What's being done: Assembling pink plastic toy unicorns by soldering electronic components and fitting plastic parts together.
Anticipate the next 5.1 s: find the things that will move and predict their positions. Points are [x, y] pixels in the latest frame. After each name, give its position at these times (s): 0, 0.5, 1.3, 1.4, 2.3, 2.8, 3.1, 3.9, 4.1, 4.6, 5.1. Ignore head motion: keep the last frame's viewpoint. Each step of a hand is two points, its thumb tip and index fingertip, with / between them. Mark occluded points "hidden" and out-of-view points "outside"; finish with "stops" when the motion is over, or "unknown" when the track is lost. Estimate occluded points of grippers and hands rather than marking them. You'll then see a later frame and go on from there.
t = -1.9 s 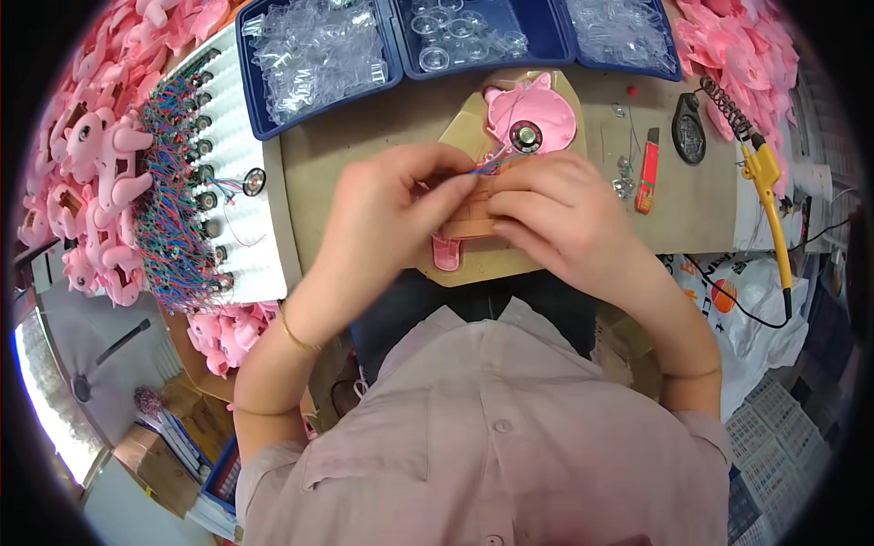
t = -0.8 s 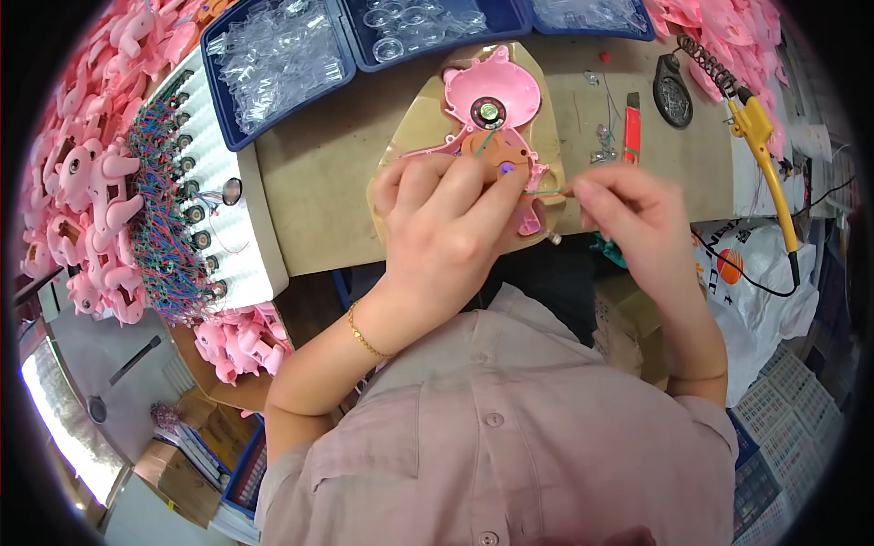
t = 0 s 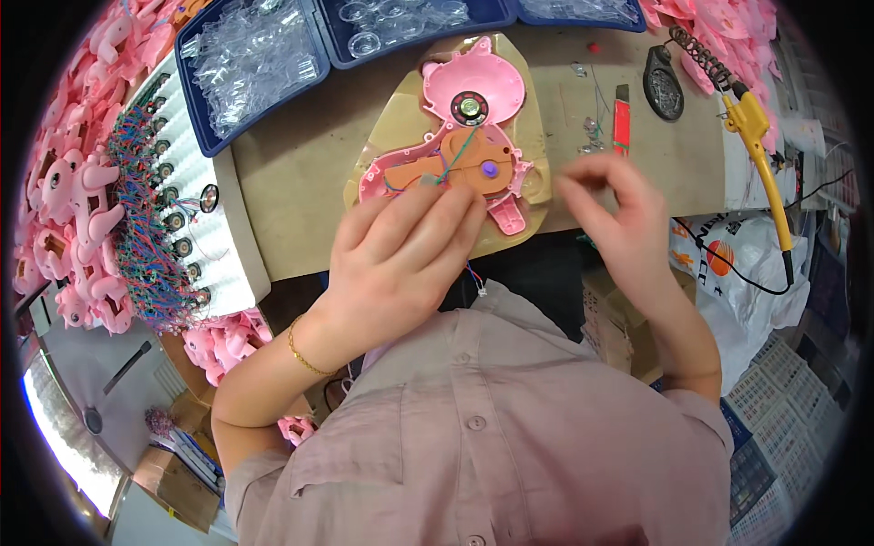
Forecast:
colored wire bundle with white connector: [474, 274] [483, 268] [494, 265] [491, 262] hidden hidden hidden [493, 236] stops
left hand: [443, 238]/[469, 207] [447, 246]/[464, 215] [455, 253]/[468, 219] [453, 250]/[466, 215] [165, 15]/[146, 12] unknown
right hand: [552, 191]/[557, 178] [537, 169]/[525, 151] [537, 170]/[536, 152] [532, 171]/[532, 152] [459, 19]/[461, 16] [458, 19]/[459, 9] [449, 14]/[447, 6] outside outside outside outside

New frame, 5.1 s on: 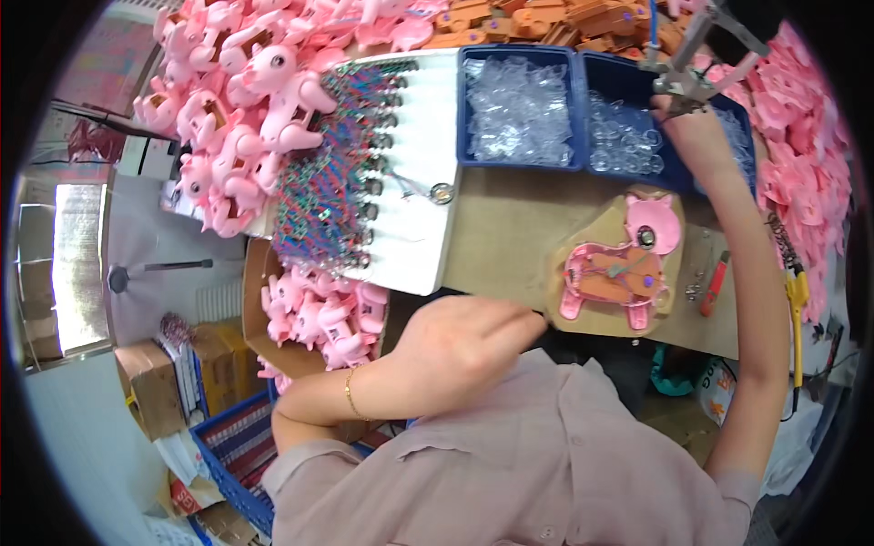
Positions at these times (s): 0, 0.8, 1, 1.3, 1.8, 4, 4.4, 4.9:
assembled pink toy unicorn: hidden outside [330, 4] outside [184, 100] [227, 73] [227, 73] hidden
pink unicorn shell half with blue lever: hidden [398, 22] [398, 22] [398, 22] [398, 22] [397, 10] [403, 149] [445, 289]
left hand: [493, 346]/[517, 322] [397, 5]/outside [364, 1]/outside outside [231, 134]/[200, 105] [401, 24]/[404, 27] [386, 168]/[420, 166] [531, 348]/[506, 266]
right hand: [639, 115]/[633, 101] [710, 277]/[716, 251] [702, 268]/[710, 240] [710, 269]/[712, 252] [698, 247]/[704, 216] [664, 309]/[672, 289] [653, 314]/[677, 252] [506, 378]/[521, 320]

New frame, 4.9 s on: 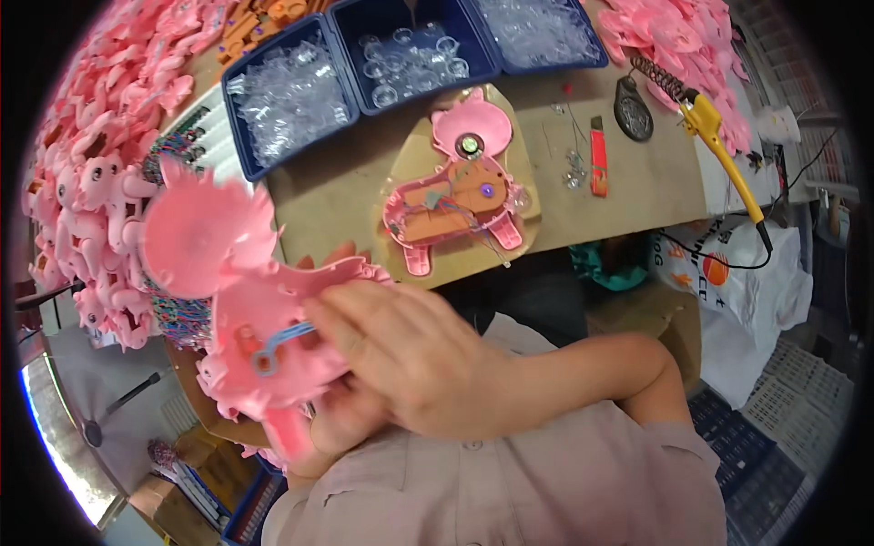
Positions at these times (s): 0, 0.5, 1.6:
colored wire bundle with white connector: [493, 246] [477, 234] hidden
pink unicorn shell half with blue lever: [257, 314] [335, 220] [405, 205]
left hand: [357, 340]/[321, 259] [310, 250]/[323, 229] [431, 249]/[411, 215]
right hand: [363, 377]/[329, 315] [510, 272]/[487, 263] [449, 231]/[447, 215]

